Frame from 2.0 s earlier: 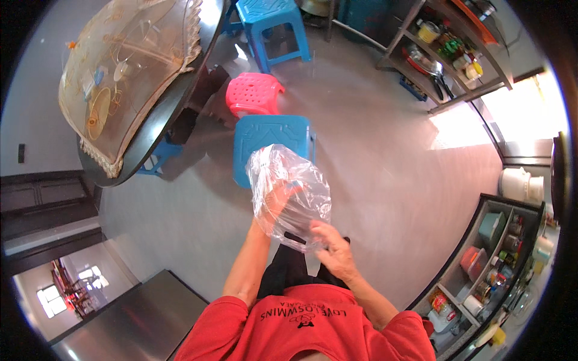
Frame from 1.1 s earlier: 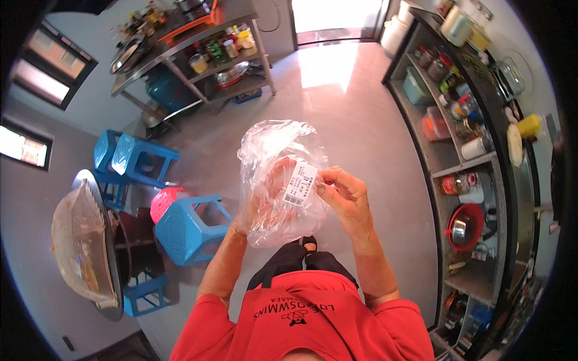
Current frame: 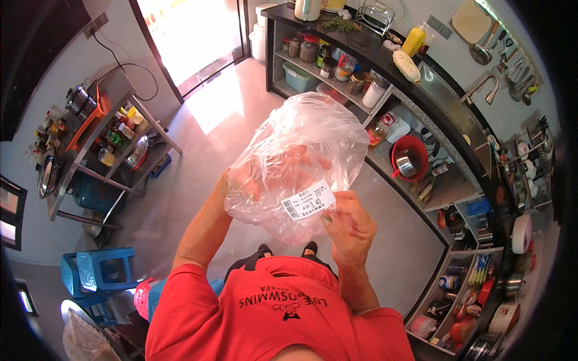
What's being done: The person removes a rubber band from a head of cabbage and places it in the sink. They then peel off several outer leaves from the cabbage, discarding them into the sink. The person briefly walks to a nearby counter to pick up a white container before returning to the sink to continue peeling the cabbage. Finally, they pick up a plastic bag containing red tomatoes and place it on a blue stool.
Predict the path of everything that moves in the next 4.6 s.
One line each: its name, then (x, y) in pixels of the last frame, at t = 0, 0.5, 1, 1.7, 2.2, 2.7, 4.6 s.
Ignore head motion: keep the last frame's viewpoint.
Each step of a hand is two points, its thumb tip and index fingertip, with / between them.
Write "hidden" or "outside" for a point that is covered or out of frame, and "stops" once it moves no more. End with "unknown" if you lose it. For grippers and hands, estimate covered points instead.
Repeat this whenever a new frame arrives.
clear plastic bag with price label: (296, 167) (328, 165) (318, 163) (306, 162) (292, 165) (283, 169) (244, 193)
right hand: (318, 217)/(330, 209) (353, 215)/(363, 204) (345, 214)/(354, 203) (323, 224)/(331, 215) (309, 230)/(316, 220) (303, 228)/(309, 218) (280, 239)/(284, 230)

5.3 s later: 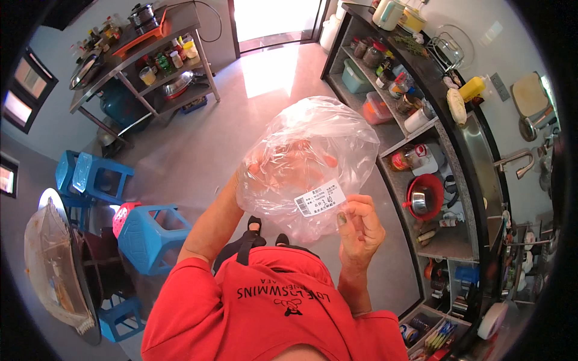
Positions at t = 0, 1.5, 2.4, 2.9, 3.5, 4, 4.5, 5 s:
clear plastic bag with price label: (309, 167) (178, 208) (146, 257) (148, 251) (141, 255) (135, 266) stops
thin pale vegetable strip: hidden hidden (217, 189) (217, 189) (217, 189) (217, 189) (217, 189) (223, 201)
right hand: (335, 217)/(344, 210) (207, 196)/(194, 193) (164, 253)/(170, 242) (212, 232)/(215, 232) (235, 213)/(236, 210) (237, 216)/(235, 209) (228, 192)/(226, 189) (229, 204)/(232, 203)

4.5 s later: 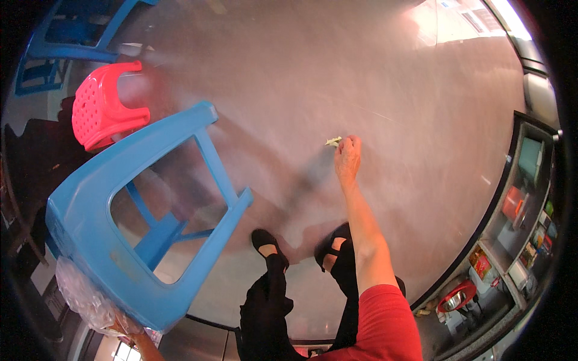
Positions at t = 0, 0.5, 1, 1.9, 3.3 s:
clear plastic bag with price label: (90, 296) (95, 294) (111, 276) hidden hidden
thin pale vegetable strip: (333, 141) (322, 165) (281, 322) outside hidden
left hand: (113, 295)/(97, 291) (109, 296)/(98, 291) (124, 278)/(110, 271) (42, 230)/(46, 226) outside
right hand: (340, 148)/(342, 143) (324, 166)/(327, 167) (306, 275)/(308, 271) outside unknown

